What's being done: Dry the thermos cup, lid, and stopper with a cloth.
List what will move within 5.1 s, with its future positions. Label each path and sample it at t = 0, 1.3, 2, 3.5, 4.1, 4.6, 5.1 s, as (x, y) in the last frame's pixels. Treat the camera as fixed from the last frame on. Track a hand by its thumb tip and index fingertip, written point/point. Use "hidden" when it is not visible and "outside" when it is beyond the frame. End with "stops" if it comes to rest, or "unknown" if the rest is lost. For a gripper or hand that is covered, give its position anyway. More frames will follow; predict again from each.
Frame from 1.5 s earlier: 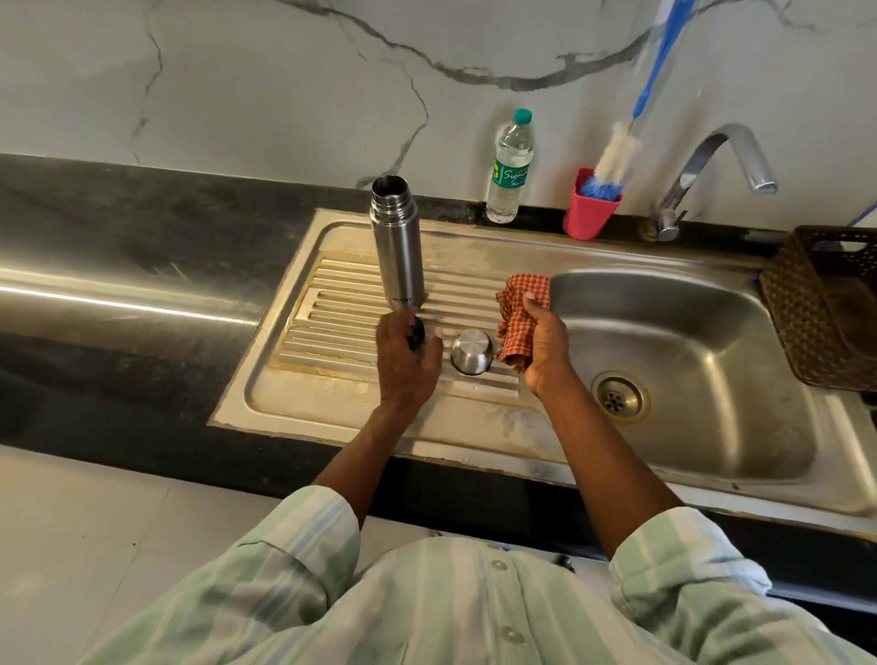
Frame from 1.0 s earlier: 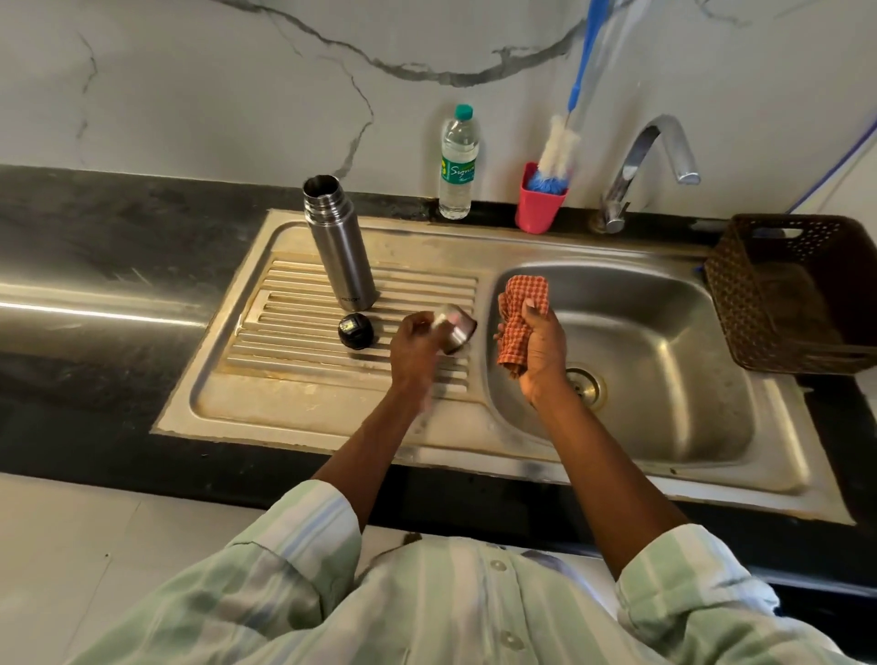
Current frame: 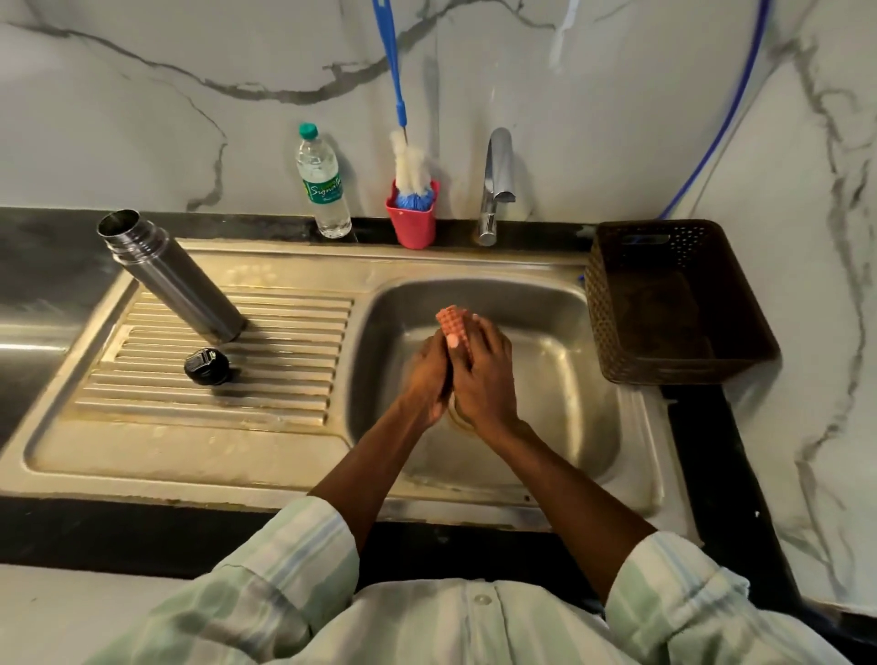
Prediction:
steel thermos cup lid: hidden (468, 342) (475, 322) (484, 293) (475, 314) (450, 310) (444, 316)
red checkered cloth: (452, 325) (483, 331) (493, 332) (496, 337) (491, 336) (504, 310) (483, 327)
left hand: (451, 331)/(470, 338) (464, 335)/(463, 320) (461, 348)/(464, 300) (486, 302)/(487, 283) (488, 329)/(465, 297) (446, 298)/(440, 299) (430, 294)/(447, 305)
right hand: (453, 338)/(460, 321) (477, 299)/(459, 321) (478, 296)/(472, 304) (482, 283)/(457, 300) (490, 288)/(469, 310) (496, 289)/(494, 301) (476, 314)/(475, 319)

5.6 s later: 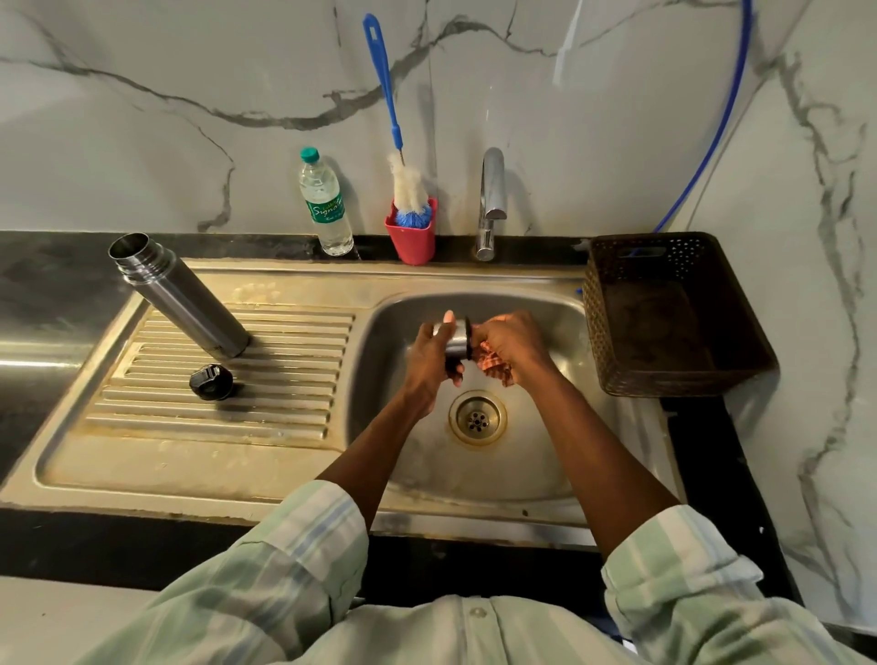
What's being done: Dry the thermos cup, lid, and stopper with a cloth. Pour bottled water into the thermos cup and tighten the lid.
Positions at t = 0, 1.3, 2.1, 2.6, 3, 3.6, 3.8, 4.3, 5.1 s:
steel thermos cup lid: (455, 339) (450, 315) (449, 343) (395, 347) (296, 358) (276, 382) (270, 386) stops
red checkered cloth: (492, 361) (474, 349) (474, 372) (452, 379) (364, 380) (346, 383) (350, 385) (458, 350) (637, 301)
left hand: (449, 319)/(455, 334) (450, 298)/(461, 289) (455, 315)/(452, 337) (404, 340)/(390, 336) (311, 368)/(281, 343) (284, 397)/(261, 361) (276, 386)/(251, 356) (409, 354)/(402, 325) (598, 329)/(606, 301)
right hand: (474, 341)/(475, 341) (457, 313)/(451, 322) (453, 339)/(448, 349) (445, 353)/(430, 354) (349, 374)/(349, 374) (313, 380)/(334, 370) (330, 388)/(336, 376) (444, 348)/(456, 333) (633, 297)/(652, 301)

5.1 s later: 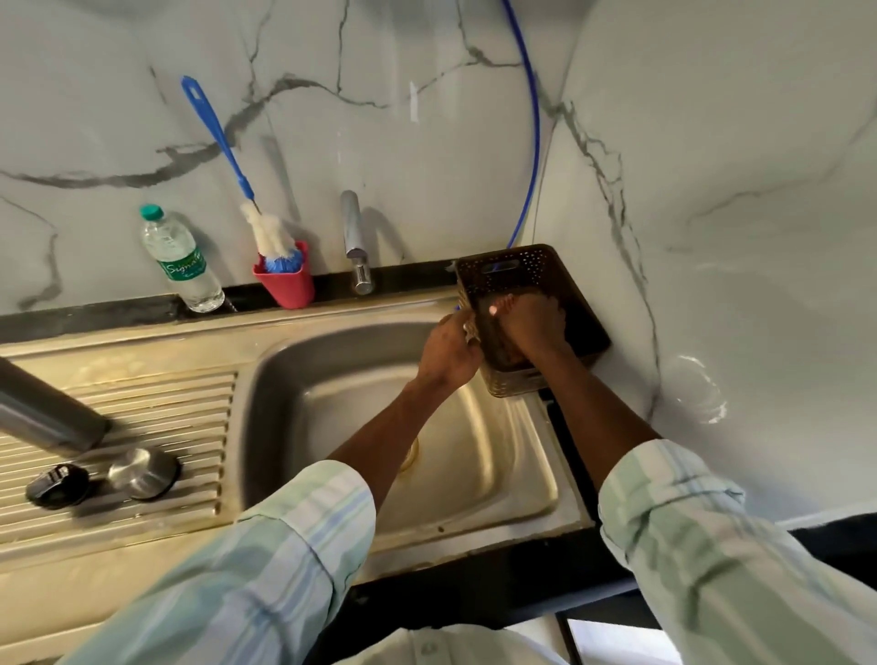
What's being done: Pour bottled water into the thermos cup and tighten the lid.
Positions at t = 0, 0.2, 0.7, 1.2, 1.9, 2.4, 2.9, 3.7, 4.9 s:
red checkered cloth: (504, 310) (526, 324) stops
clear plastic water bottle: (181, 261) (181, 261) (181, 261) (174, 266) (141, 352) (38, 522) outside outside (35, 476)
green bottle cap: (151, 213) (151, 213) (151, 213) (139, 215) (76, 313) outside outside outside hidden
left hand: (471, 342)/(474, 315) (418, 333)/(417, 314) (160, 308)/(138, 281) (147, 289)/(117, 255) (162, 368)/(101, 343) (22, 558)/(21, 480) outside outside (12, 499)/outside
right hand: (497, 308)/(514, 309) (465, 295)/(462, 283) (205, 269)/(209, 277) (110, 211)/(152, 208) (8, 312)/(109, 302) outside outside outside outside

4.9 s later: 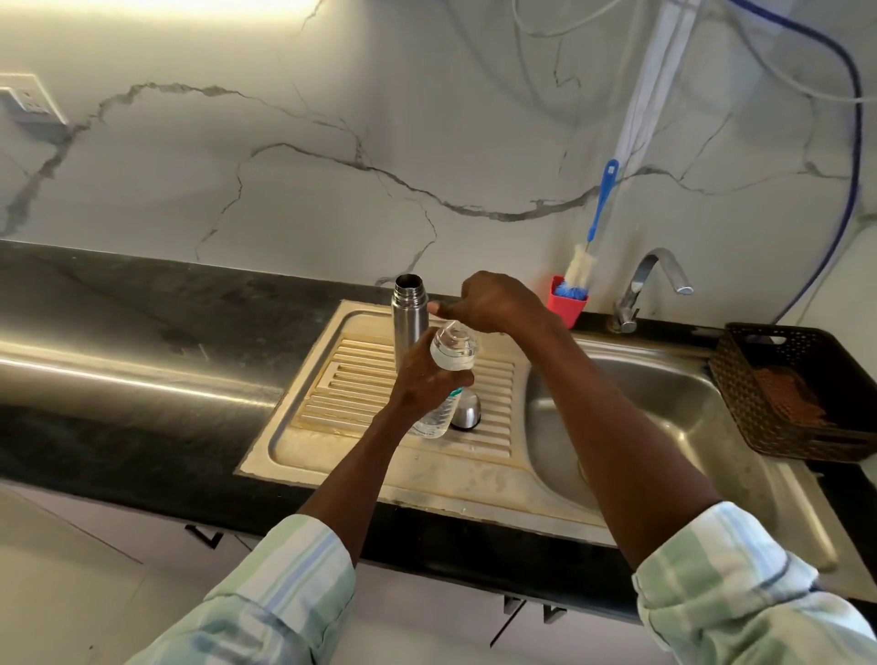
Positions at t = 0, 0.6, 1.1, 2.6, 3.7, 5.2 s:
clear plastic water bottle: (443, 378) (423, 378) (371, 331) (353, 287) (349, 283) (348, 280)
green bottle cap: hidden (435, 309) (459, 277) hidden hidden hidden
left hand: (471, 380)/(457, 341) (451, 376)/(433, 340) (405, 323)/(381, 297) (380, 305)/(372, 268) (369, 301)/(374, 260) (366, 298)/(376, 256)
right hand: (431, 306)/(463, 310) (424, 318)/(420, 313) (452, 251)/(445, 275) (392, 299)/(409, 282) stops

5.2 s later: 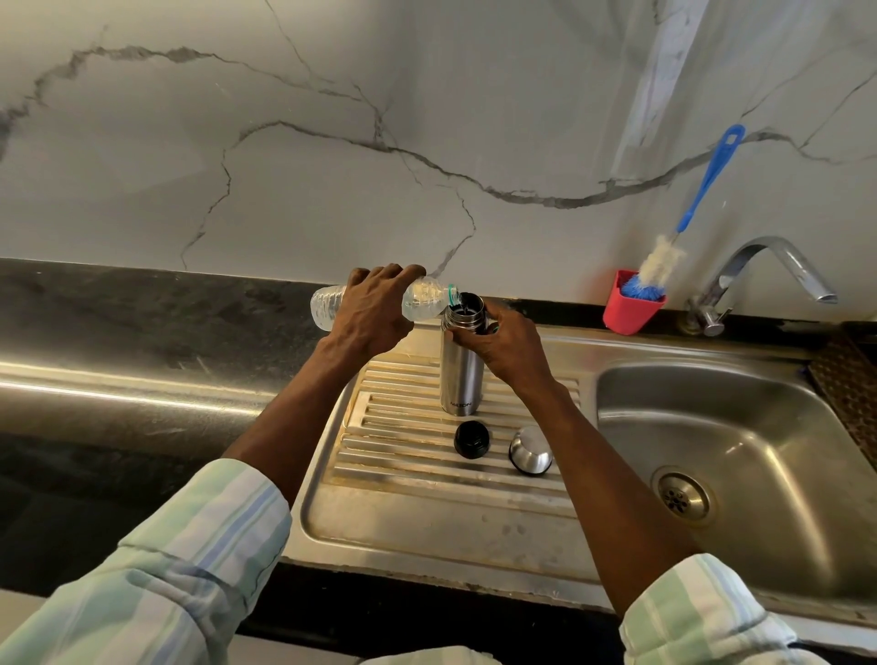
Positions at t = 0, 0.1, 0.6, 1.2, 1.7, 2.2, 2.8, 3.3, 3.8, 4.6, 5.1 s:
clear plastic water bottle: (384, 303) (384, 302) (383, 300) (384, 297) (383, 295) (382, 292) (376, 287) (376, 285) (376, 284) (377, 278) (376, 276)
left hand: (408, 325)/(418, 270) (408, 325)/(418, 270) (407, 324)/(419, 269) (407, 321)/(422, 268) (403, 318)/(421, 267) (403, 317)/(421, 263) (399, 313)/(416, 260) (400, 313)/(415, 259) (397, 309)/(417, 256) stops

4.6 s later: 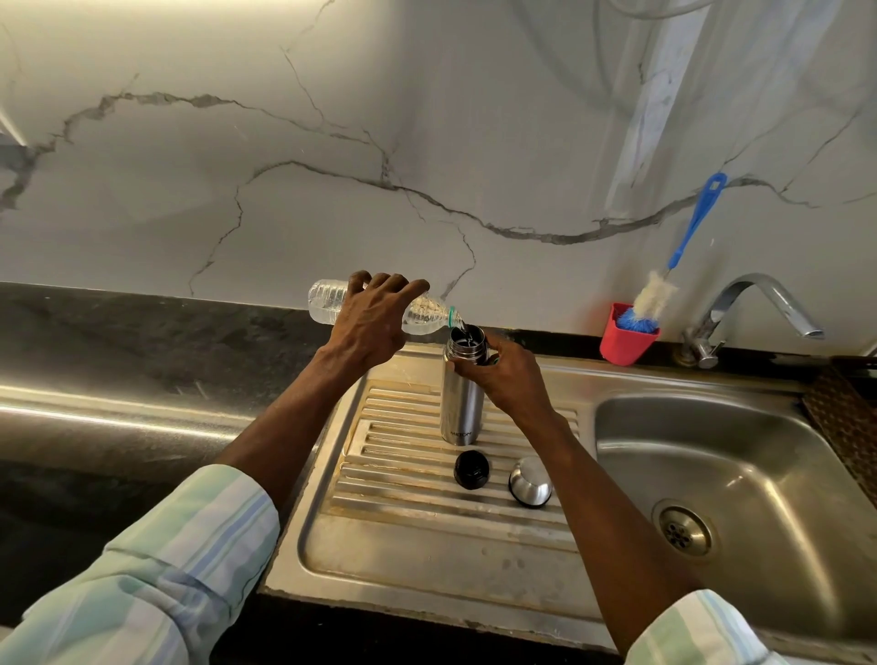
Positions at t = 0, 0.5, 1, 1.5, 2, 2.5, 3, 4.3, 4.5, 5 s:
clear plastic water bottle: (381, 308) (381, 307) (381, 304) (379, 302) (380, 299) (380, 296) (381, 293) (387, 275) (392, 268) (415, 260)
left hand: (400, 335)/(421, 285) (401, 333)/(422, 284) (400, 331)/(422, 283) (399, 329)/(420, 281) (398, 328)/(421, 281) (392, 328)/(420, 281) (393, 325)/(424, 280) (395, 304)/(435, 266) (395, 305)/(436, 272) (416, 291)/(465, 279)

